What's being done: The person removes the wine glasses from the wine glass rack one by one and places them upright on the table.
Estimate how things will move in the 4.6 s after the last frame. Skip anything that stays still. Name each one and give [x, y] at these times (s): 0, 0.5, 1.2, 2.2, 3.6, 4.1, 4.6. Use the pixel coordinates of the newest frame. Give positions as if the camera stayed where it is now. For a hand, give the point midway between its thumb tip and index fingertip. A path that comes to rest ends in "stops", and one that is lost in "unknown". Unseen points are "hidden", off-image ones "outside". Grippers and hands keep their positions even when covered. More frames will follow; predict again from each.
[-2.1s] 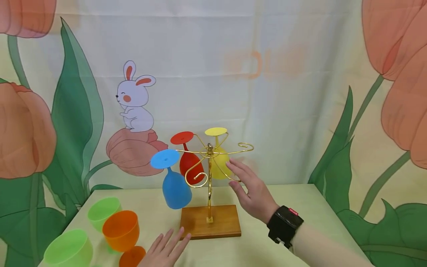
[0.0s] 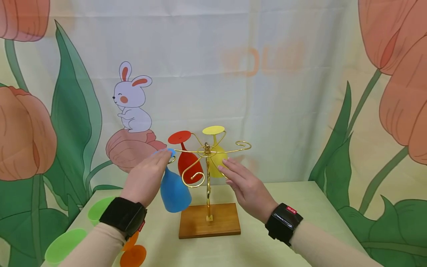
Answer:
blue plastic wine glass: [172, 184] [184, 177] [176, 196] [195, 256] [207, 242] [205, 241] [214, 235]
left hand: [168, 157] [180, 152] [173, 171] [177, 216] [191, 241] unknown
right hand: [217, 170] [217, 170] [217, 171] [228, 169] [211, 223] [211, 229] [220, 225]

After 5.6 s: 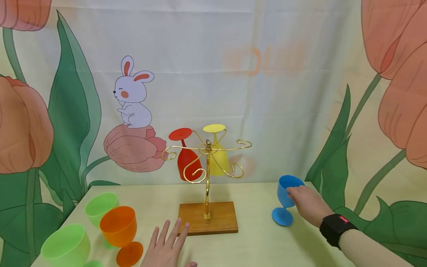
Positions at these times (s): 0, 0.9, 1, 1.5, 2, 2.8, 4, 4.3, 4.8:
left hand: [191, 230] [190, 231] [190, 231] [188, 221] [197, 185] [199, 169] [199, 171] unknown
right hand: [274, 189] [277, 189] [277, 189] [275, 183] [251, 179] [246, 170] [204, 133] [210, 131] [214, 130]

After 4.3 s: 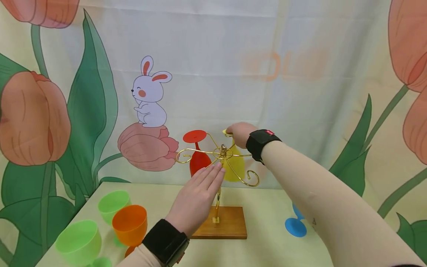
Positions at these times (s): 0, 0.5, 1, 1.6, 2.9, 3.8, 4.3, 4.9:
yellow plastic wine glass: [234, 158] [238, 158] [234, 160] [233, 157] [269, 158] [272, 204] [259, 232] [244, 246]
right hand: [224, 134] [228, 133] [217, 136] [216, 133] [263, 133] [264, 173] [261, 194] [251, 219]

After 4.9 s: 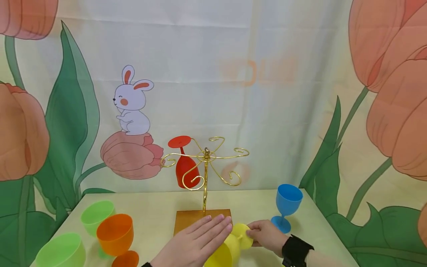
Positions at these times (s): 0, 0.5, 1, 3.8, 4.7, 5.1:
yellow plastic wine glass: [230, 246] [228, 246] [228, 243] hidden [115, 254] [129, 249]
left hand: [219, 235] [222, 244] [222, 246] unknown
right hand: [237, 220] [231, 228] [231, 230] [240, 220] stops

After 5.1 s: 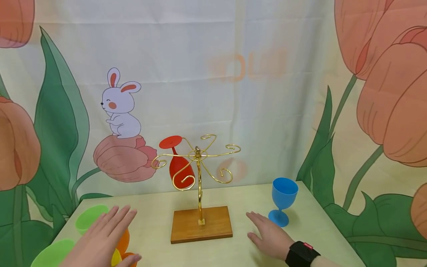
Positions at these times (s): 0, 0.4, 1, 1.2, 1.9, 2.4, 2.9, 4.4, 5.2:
red plastic wine glass: [178, 164] [178, 164] [178, 164] [178, 164] [178, 164] [178, 164] [178, 163] [169, 170] [148, 201]
left hand: [145, 222] [159, 192] [169, 192] [172, 195] [160, 180] [161, 146] [167, 147] [164, 146] [143, 168]
right hand: [238, 214] [235, 202] [217, 172] [212, 173] stops

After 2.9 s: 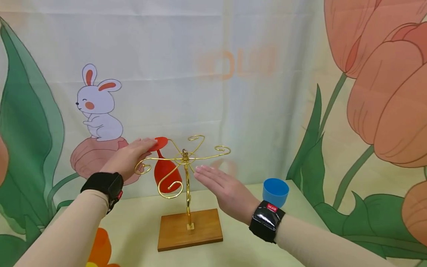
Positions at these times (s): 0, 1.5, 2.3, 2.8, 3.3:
red plastic wine glass: [164, 167] [154, 176] [130, 210] [140, 234] [164, 250]
left hand: [153, 150] [149, 149] [125, 173] [135, 193] [157, 208]
right hand: [201, 175] [200, 175] [201, 175] [199, 179] [217, 187]

